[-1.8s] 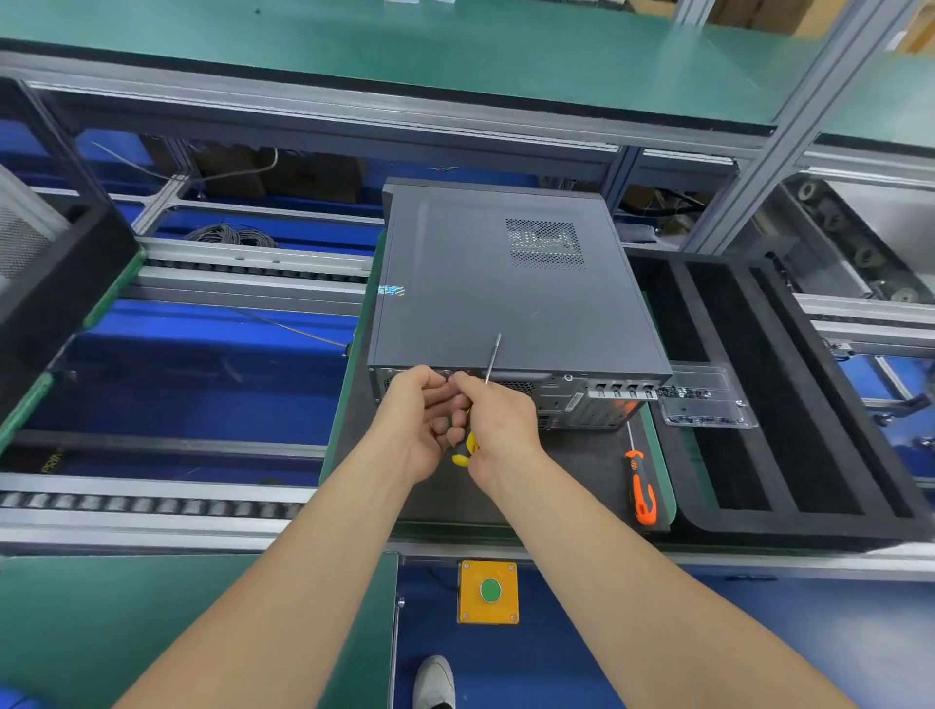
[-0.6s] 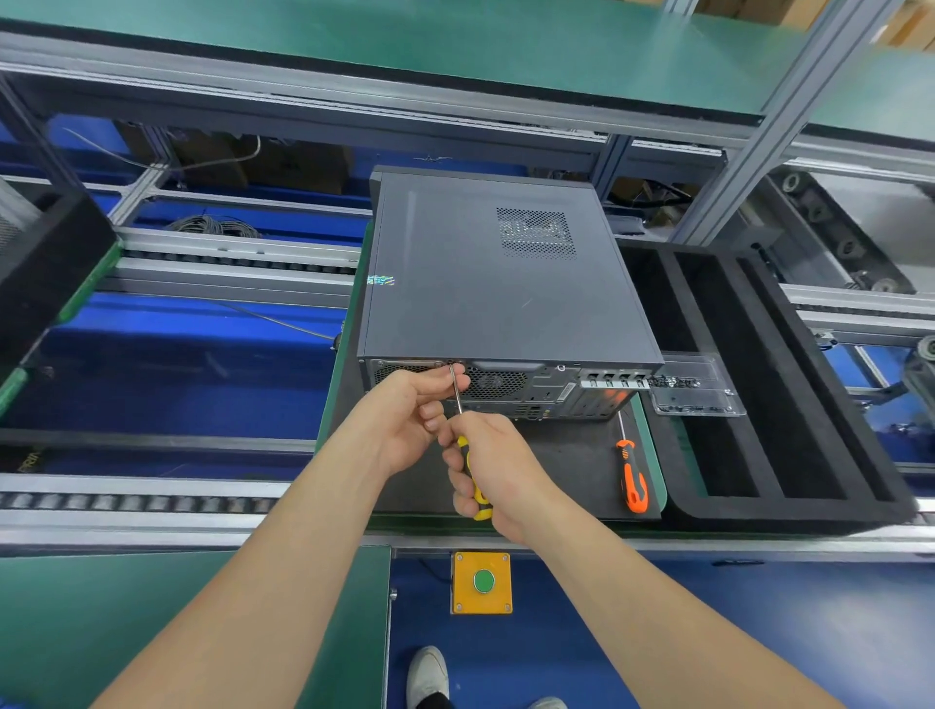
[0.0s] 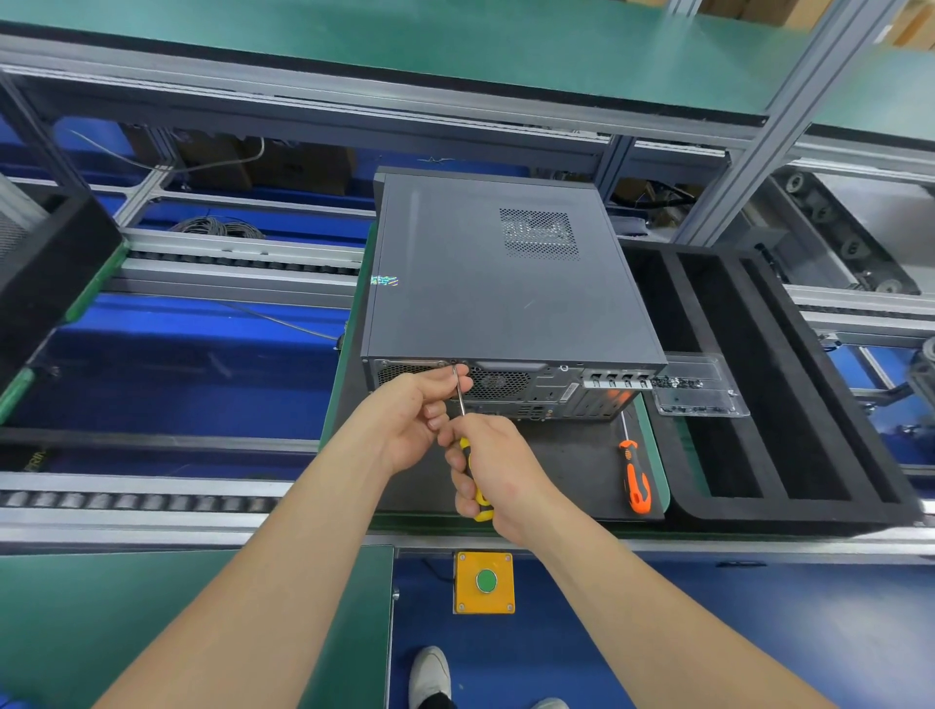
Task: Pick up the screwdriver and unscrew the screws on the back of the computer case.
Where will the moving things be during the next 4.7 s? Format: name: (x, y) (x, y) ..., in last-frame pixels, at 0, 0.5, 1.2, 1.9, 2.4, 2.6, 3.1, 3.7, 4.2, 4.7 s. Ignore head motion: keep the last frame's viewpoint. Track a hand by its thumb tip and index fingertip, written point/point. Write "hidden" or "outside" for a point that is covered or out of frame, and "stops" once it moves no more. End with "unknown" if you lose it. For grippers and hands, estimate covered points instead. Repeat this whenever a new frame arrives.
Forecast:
yellow and black screwdriver: (466, 450) (469, 450) (457, 452) (446, 451) (465, 443) (474, 440) (479, 444) (467, 447) (475, 455) (463, 442)
right hand: (457, 438)/(439, 448) (454, 434)/(441, 446) (444, 457)/(423, 453) (437, 457)/(407, 467) (416, 437)/(429, 460) (420, 421)/(445, 457) (457, 410)/(462, 458) (454, 421)/(456, 458) (457, 417)/(452, 447) (437, 425)/(446, 438)

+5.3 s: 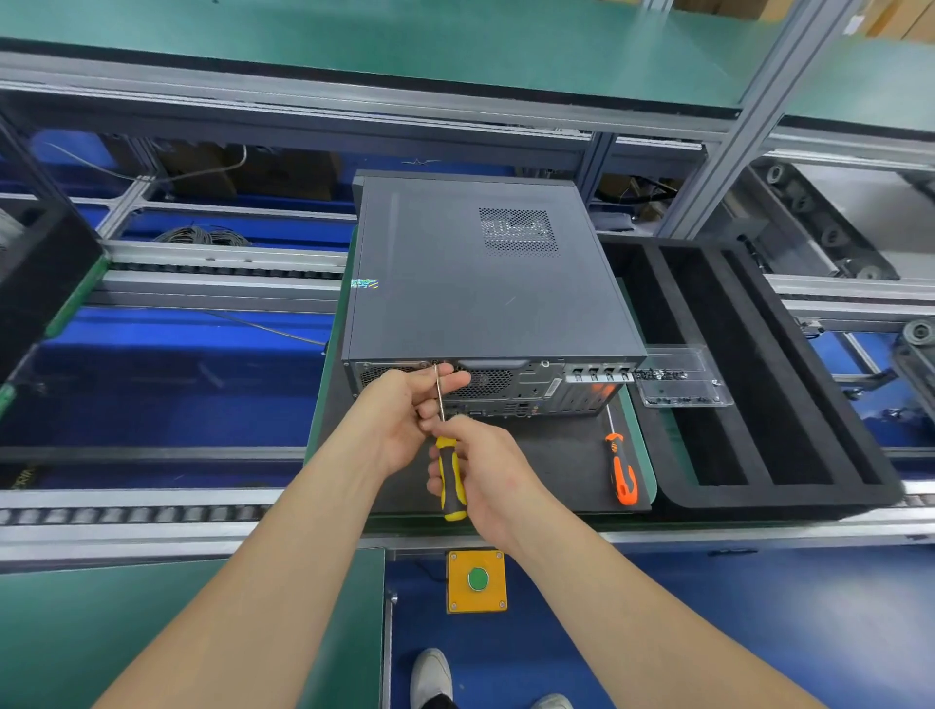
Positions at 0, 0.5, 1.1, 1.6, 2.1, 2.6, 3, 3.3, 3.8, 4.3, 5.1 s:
yellow and black screwdriver: (446, 450) (443, 456) (461, 461) (465, 453) (468, 446) (489, 441) (576, 409) (655, 416) (688, 444) (667, 440) (560, 345)
left hand: (434, 379)/(452, 374) (437, 370)/(450, 371) (437, 371)/(449, 371) (439, 372)/(449, 371) (444, 377)/(449, 380) (450, 406)/(467, 401) (554, 452)/(596, 409) (635, 445)/(663, 421) (705, 432)/(715, 435) (703, 410)/(676, 429) (561, 340)/(586, 341)
right hand: (427, 426)/(424, 437) (426, 424)/(429, 433) (445, 431)/(447, 437) (450, 416)/(453, 425) (460, 408)/(460, 420) (479, 410)/(477, 417) (579, 400)/(578, 408) (678, 401)/(674, 411) (733, 427)/(719, 430) (721, 423)/(708, 430) (589, 337)/(592, 352)

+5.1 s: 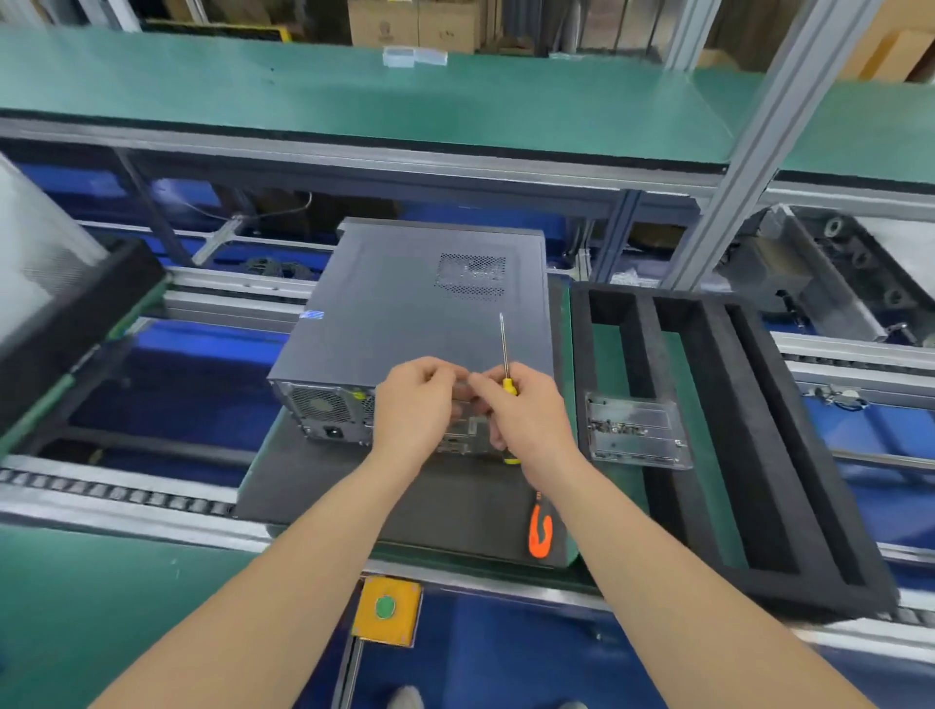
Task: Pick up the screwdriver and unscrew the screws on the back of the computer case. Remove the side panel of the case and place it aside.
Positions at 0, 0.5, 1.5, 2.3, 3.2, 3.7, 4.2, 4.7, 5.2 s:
yellow and black screwdriver: (508, 386) (424, 488) (415, 482) stops
dark gray case side panel: (427, 304) (427, 304) (426, 313) (423, 313) (539, 262) (803, 241) outside (878, 290) (819, 319)
left hand: (446, 377)/(472, 381) (330, 424)/(348, 423) (435, 347)/(436, 311) (430, 346)/(432, 308) (543, 254)/(538, 240) (851, 223)/(806, 204) outside/(914, 211) outside/(849, 279) (842, 272)/(807, 302)
right hand: (474, 377)/(478, 391) (413, 500)/(408, 481) (405, 363)/(400, 398) (404, 371)/(409, 404) (535, 290)/(555, 279) (885, 239)/(915, 242) outside (927, 198)/outside (847, 243)/(858, 230)

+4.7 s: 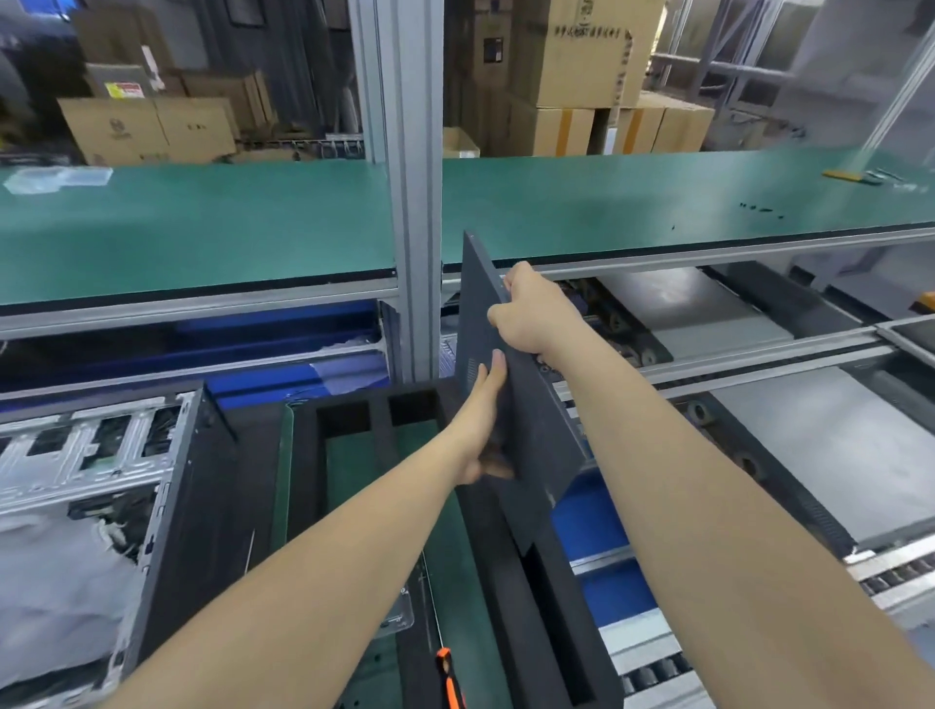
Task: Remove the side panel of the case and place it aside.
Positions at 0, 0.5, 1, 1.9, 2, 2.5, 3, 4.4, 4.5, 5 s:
dark gray case side panel: (511, 387) (494, 411) (493, 431) (472, 423) stops
translucent white plastic bag: (61, 592) (61, 592) (61, 592) (61, 592) (61, 592) (61, 592) outside (37, 562) (34, 553) outside
left hand: (510, 346)/(495, 375) (484, 372)/(486, 392) (477, 387)/(486, 394) (349, 413)/(368, 413) (304, 417)/(325, 424) outside outside outside outside outside/(58, 527)
right hand: (499, 307)/(508, 293) (478, 344)/(487, 328) (466, 364)/(476, 342) (333, 378)/(360, 350) (291, 382)/(310, 367) outside/(23, 550) outside/(96, 513) (148, 491)/(172, 475) (147, 485)/(142, 484) outside

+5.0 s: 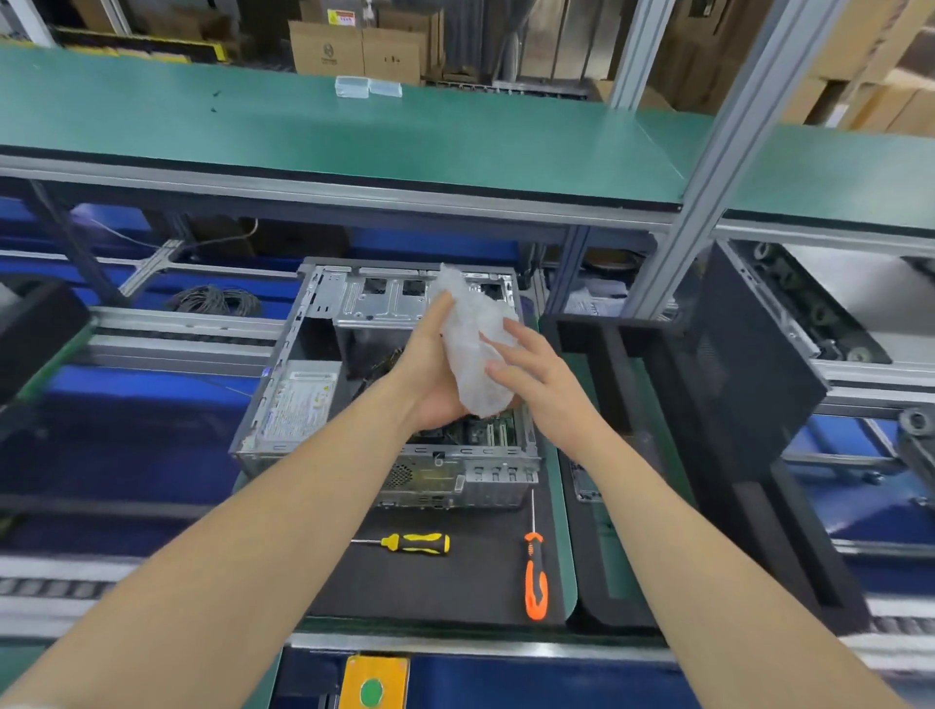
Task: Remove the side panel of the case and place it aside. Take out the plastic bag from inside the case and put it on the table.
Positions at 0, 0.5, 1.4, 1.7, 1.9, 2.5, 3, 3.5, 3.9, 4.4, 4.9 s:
translucent white plastic bag: (475, 344) (470, 402) outside outside hidden hidden hidden hidden hidden hidden hidden
left hand: (466, 296)/(517, 335) (467, 409)/(459, 381) outside outside unknown
right hand: (485, 357)/(474, 332) (496, 397)/(506, 376) outside outside unknown

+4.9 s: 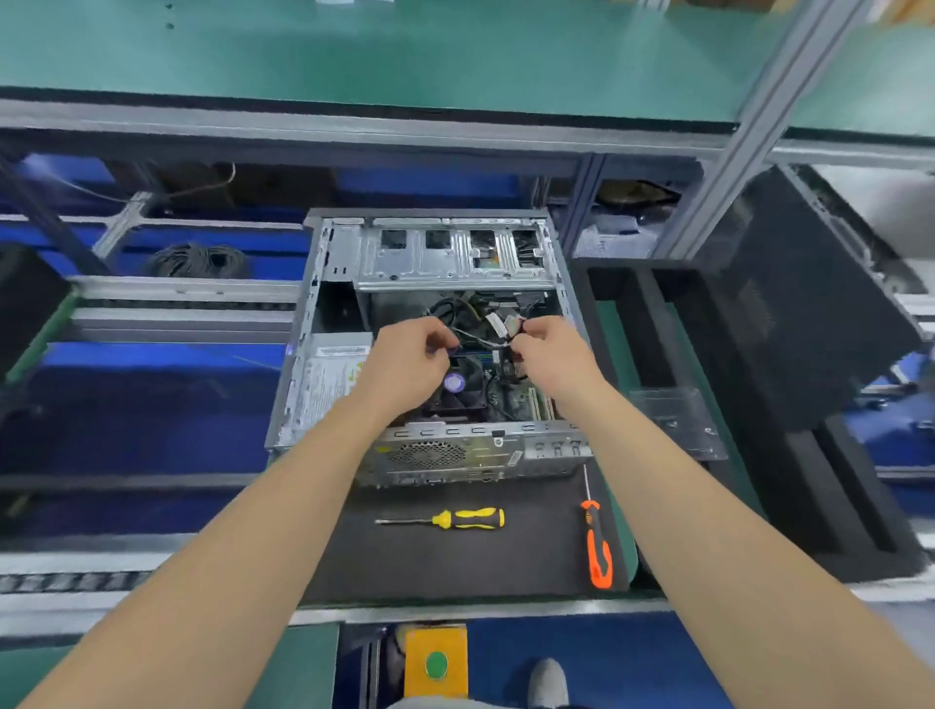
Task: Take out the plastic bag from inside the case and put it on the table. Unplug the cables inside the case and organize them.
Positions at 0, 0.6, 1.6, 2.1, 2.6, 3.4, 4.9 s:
bundle of black internal cables: (479, 322) (509, 337) (507, 334) (509, 331) (504, 331) (506, 336) (466, 319)
left hand: (436, 351)/(455, 346) (505, 293)/(525, 259) (527, 295)/(542, 281) (514, 296)/(542, 276) (493, 299)/(542, 272) (471, 293)/(519, 280) (497, 360)/(504, 330)
right hand: (518, 332)/(520, 326) (538, 285)/(529, 305) (533, 298)/(514, 299) (532, 315)/(512, 309) (524, 286)/(502, 311) (516, 325)/(502, 340) (518, 359)/(519, 359)

